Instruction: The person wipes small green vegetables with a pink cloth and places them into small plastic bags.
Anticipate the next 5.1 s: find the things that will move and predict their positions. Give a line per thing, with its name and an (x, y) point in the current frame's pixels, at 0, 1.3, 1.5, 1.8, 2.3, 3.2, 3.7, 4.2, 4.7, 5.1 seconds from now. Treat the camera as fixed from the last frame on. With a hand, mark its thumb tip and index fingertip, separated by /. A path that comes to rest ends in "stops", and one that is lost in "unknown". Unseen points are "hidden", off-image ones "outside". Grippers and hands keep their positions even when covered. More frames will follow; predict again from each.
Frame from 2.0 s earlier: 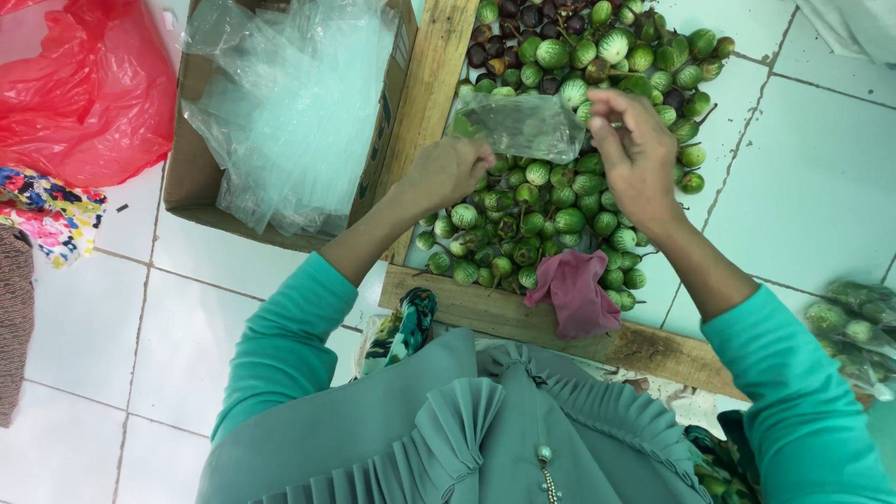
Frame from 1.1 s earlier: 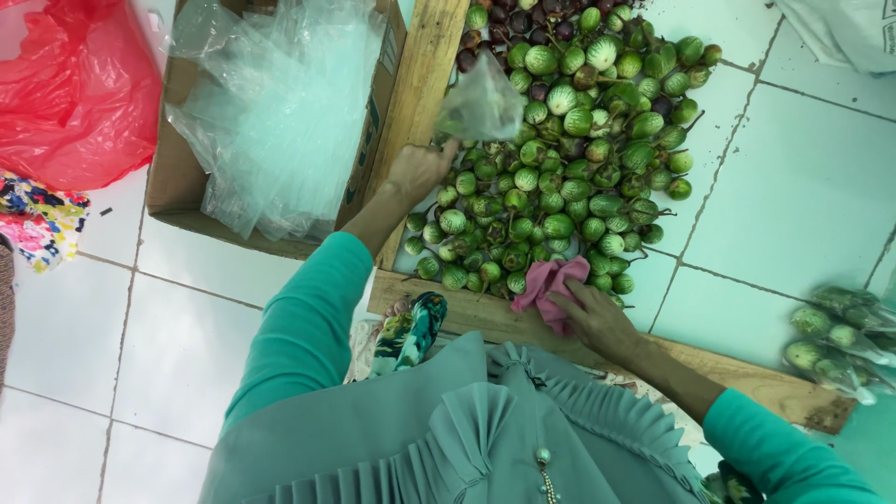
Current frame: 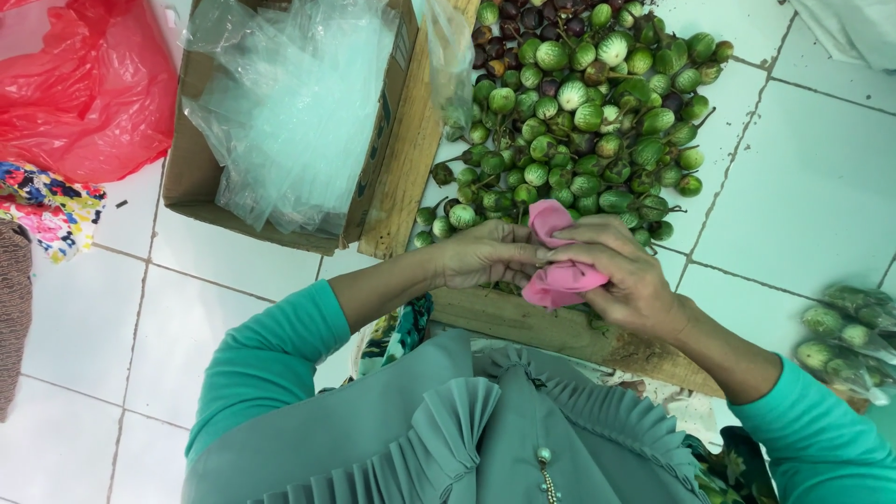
pink cloth: (557, 266) (598, 282) (608, 307) (585, 321) stops
small clear plastic bag: (449, 67) (449, 67) (449, 67) (449, 67) (395, 68) (502, 105) (509, 144) (522, 179) (527, 168) (509, 105)
small round green eggplant: hidden (533, 258) (505, 240) (523, 231) (516, 188) (544, 117) (547, 121) (541, 144) (528, 147) hidden
left hand: (549, 255)/(557, 254) (544, 248)/(535, 254) (511, 226)/(505, 235) (529, 220)/(525, 231) (392, 27)/outside (514, 143)/(514, 143) (515, 170)/(519, 177) (517, 185)/(522, 199) (514, 178)/(509, 165) (501, 135)/(495, 120)
right hand: (557, 280)/(549, 254) (591, 269)/(604, 223) (595, 302)/(597, 268) (543, 244)/(536, 216) (535, 181)/(525, 172) (587, 106)/(576, 94) (601, 111)/(587, 96) (587, 124)/(570, 118) (540, 151)/(544, 152) (507, 128)/(517, 124)

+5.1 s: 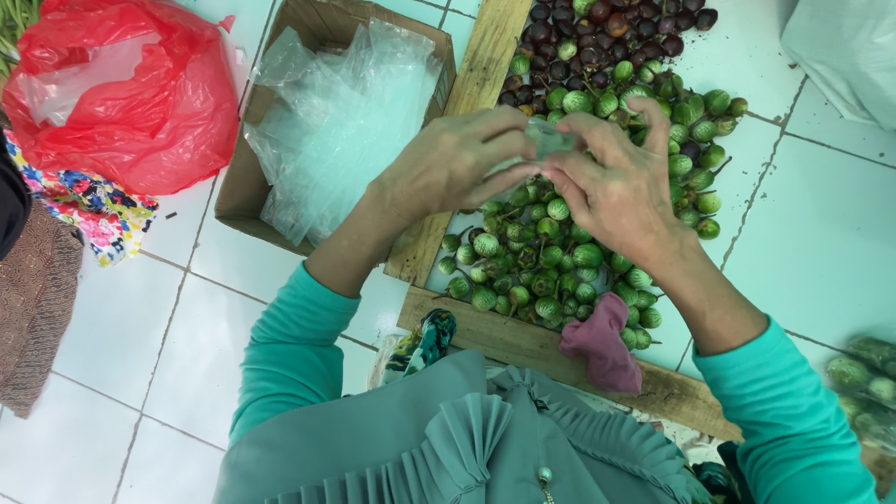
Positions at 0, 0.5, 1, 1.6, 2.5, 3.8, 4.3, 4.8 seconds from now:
pink cloth: (603, 344) (603, 344) (601, 334) (538, 287) (593, 269) (620, 347) stops
small clear plastic bag: (543, 144) (541, 160) (553, 152) (553, 152) (553, 152) (553, 152) (559, 147) (565, 149)
small round green eggplant: hidden hidden (470, 203) (496, 221) (553, 258) (561, 263) (638, 192) hidden
left hand: (534, 170)/(529, 156) (462, 209)/(462, 198) (471, 216)/(460, 195) (539, 273)/(544, 276) (546, 246)/(554, 255) (556, 250)/(564, 250) (577, 177)/(613, 156) (550, 147)/(564, 139)
right hand: (539, 165)/(548, 162) (577, 175)/(579, 159) (595, 358)/(580, 328) (539, 292)/(533, 259) (592, 267)/(595, 237) (601, 285)/(593, 257) (664, 193)/(658, 183) (567, 133)/(579, 129)

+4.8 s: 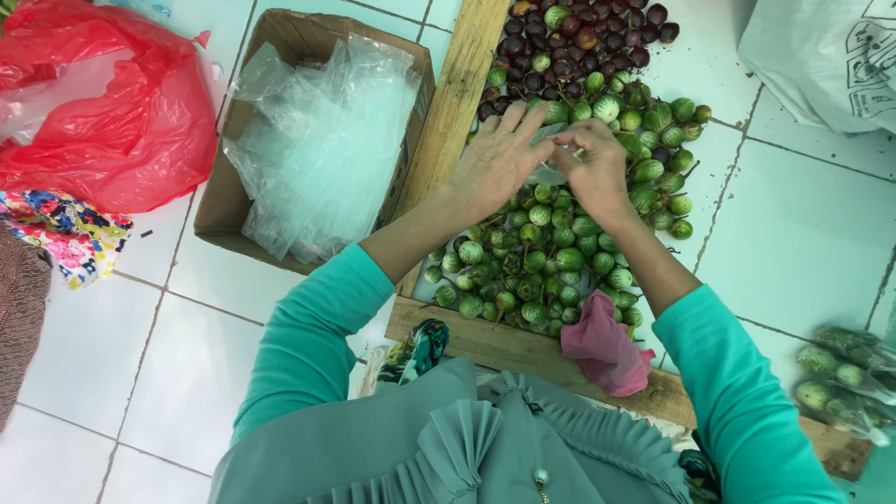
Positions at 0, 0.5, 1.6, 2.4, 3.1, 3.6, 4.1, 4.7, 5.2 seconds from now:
small clear plastic bag: (543, 158) (492, 148) (502, 137) (524, 223) (536, 299) (574, 348) (536, 288) (552, 295) (535, 268)
left hand: (528, 156)/(541, 148) (467, 135)/(472, 131) (479, 120)/(458, 57) (545, 236)/(561, 234) (571, 374)/(572, 355) (582, 408)/(567, 391) (552, 330)/(544, 333) (553, 308)/(553, 321) (540, 291)/(543, 307)
right hand: (544, 142)/(555, 138) (500, 124)/(503, 136) (518, 136)/(540, 126) (538, 197)/(563, 172) unknown

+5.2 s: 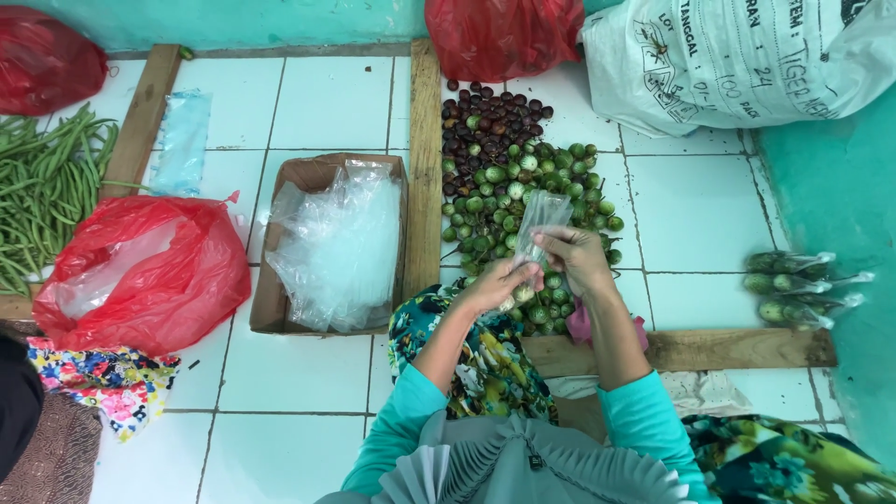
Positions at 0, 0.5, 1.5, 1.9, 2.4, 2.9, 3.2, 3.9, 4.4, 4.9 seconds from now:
small clear plastic bag: (529, 252) (501, 261) (513, 275) (525, 282) (532, 285) (537, 293) (537, 296) (529, 304) (521, 310) (535, 310)
left hand: (538, 262)/(545, 277) (511, 259)/(517, 279) (513, 270)/(524, 294) (524, 281)/(530, 303) (538, 284)/(538, 286) (534, 283)/(542, 303) (545, 286)/(546, 302) (540, 287)/(543, 310) (535, 293)/(532, 317) (540, 298)/(546, 283)
right hand: (533, 238)/(534, 228) (540, 209)/(548, 191) (543, 242)/(545, 215) (539, 232)/(540, 225) (535, 254)/(537, 245) (544, 279)/(539, 257) (552, 257)/(550, 252) (548, 266)/(548, 261) (545, 293)/(527, 278) (550, 274)/(555, 285)

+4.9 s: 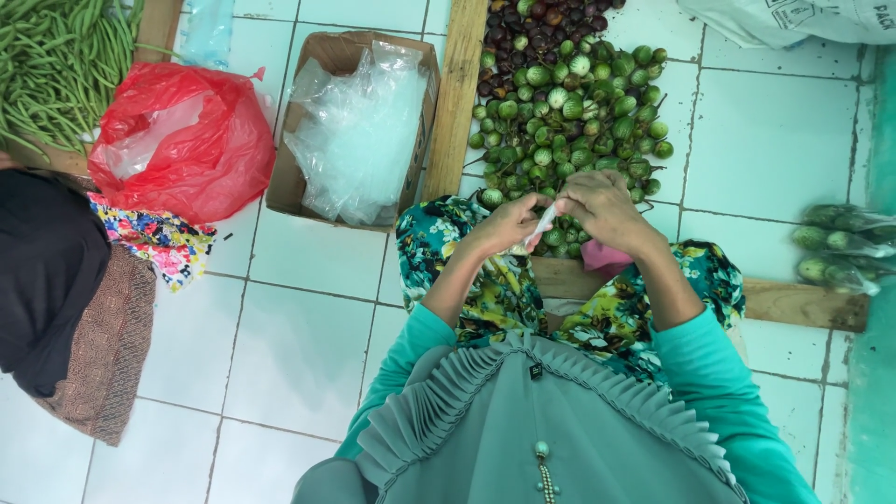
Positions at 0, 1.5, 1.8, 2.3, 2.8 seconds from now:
small clear plastic bag: (535, 232) (542, 219) (542, 220) (544, 223) (606, 215)
left hand: (543, 221)/(554, 206) (540, 203)/(537, 208) (538, 208)/(541, 208) (538, 220)/(549, 196) (599, 204)/(589, 188)
right hand: (557, 196)/(562, 209) (549, 214)/(561, 180) (545, 211)/(557, 182) (547, 200)/(552, 195) (625, 200)/(621, 183)

